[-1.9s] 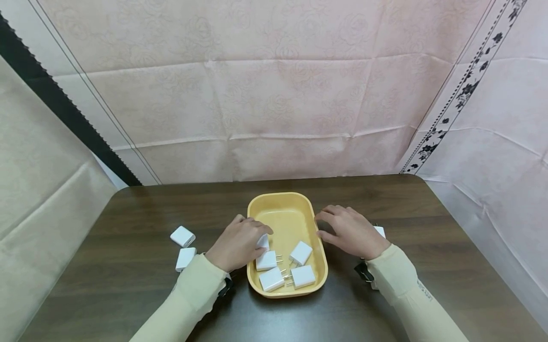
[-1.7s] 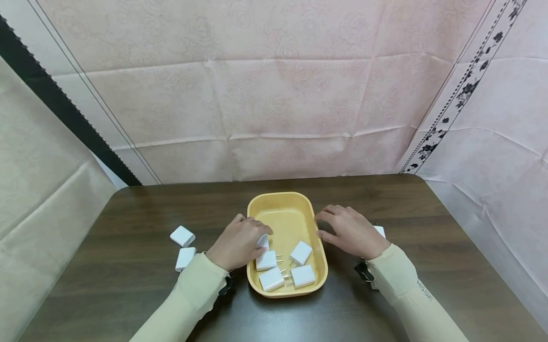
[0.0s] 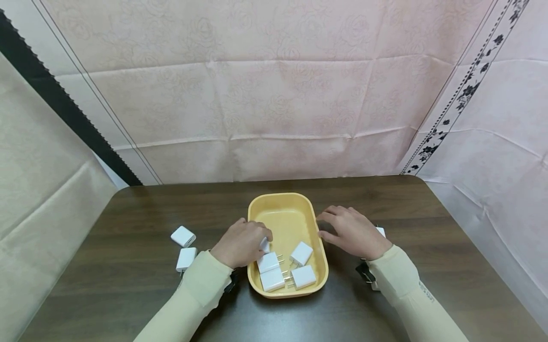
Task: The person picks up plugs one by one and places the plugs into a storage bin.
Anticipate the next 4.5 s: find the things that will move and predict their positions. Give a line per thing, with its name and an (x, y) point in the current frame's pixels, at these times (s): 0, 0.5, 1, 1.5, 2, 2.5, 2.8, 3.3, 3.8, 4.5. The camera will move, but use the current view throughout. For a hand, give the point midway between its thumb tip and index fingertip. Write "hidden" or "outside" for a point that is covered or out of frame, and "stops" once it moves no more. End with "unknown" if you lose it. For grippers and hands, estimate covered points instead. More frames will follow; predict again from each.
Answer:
left hand: (265, 249) (266, 246) (267, 244) (264, 245) (261, 242) (258, 240) stops
right hand: (316, 228) (317, 228) (319, 226) (323, 226) (331, 224) (341, 224) (347, 220) (355, 222) (358, 225) (349, 225)

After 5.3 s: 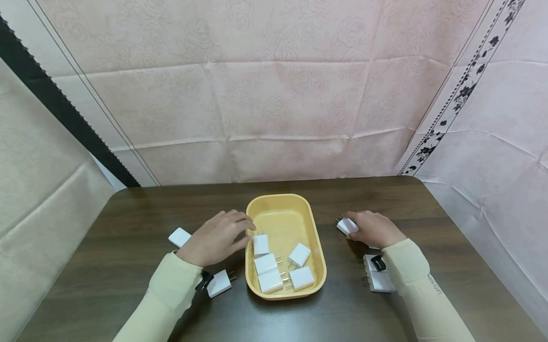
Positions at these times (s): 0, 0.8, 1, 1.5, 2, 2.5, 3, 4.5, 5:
white plug: (348, 227) (347, 228) (347, 228) (344, 223) (342, 220) (339, 218) (337, 218) (320, 221) (315, 221)
right hand: (343, 227) (343, 229) (344, 228) (341, 223) (337, 219) (334, 217) (332, 217) (313, 220) (308, 222)

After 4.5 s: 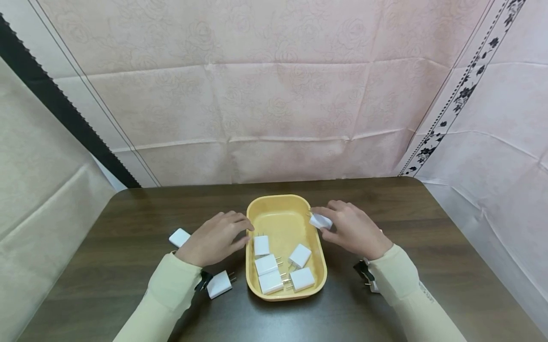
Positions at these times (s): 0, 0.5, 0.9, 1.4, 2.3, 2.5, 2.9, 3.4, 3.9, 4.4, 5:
white plug: (321, 221) (316, 222) (313, 224) (308, 226) (304, 229) (302, 229) (299, 231) (297, 234) stops
right hand: (314, 220) (309, 223) (306, 223) (302, 226) (298, 229) (296, 229) (293, 232) (291, 235) (293, 236) stops

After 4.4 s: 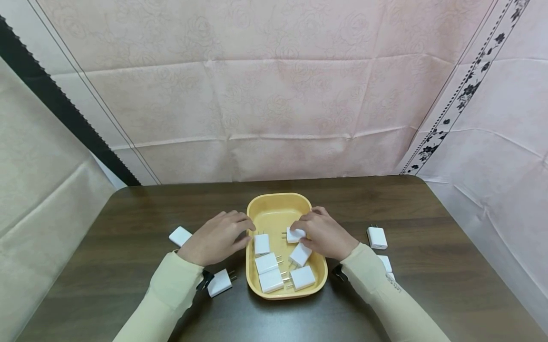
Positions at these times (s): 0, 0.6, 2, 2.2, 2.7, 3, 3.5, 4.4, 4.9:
left hand: (251, 235) (251, 235) (250, 235) (245, 232) (232, 225) (223, 222) (209, 221) (187, 227) (186, 229)

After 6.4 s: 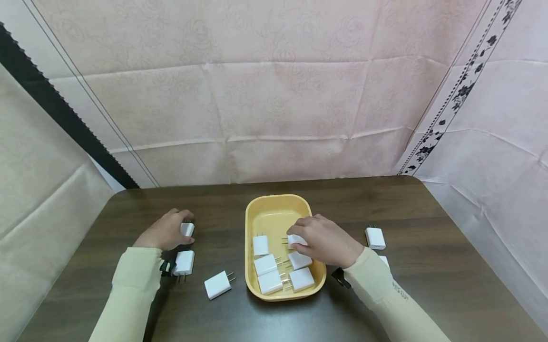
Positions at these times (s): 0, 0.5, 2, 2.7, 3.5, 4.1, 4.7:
white plug: (187, 230) (187, 229) (215, 223) (226, 222) (237, 222) (250, 225) (262, 229)
left hand: (191, 232) (188, 232) (217, 224) (230, 222) (242, 223) (255, 227) (264, 231)

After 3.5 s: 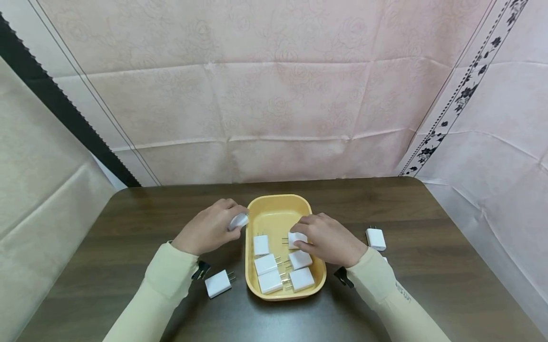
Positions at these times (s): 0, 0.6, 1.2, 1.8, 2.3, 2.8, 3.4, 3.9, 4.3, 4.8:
white plug: (238, 221) (251, 225) (262, 229) (267, 230) (268, 229) stops
left hand: (243, 222) (255, 226) (265, 231) stops

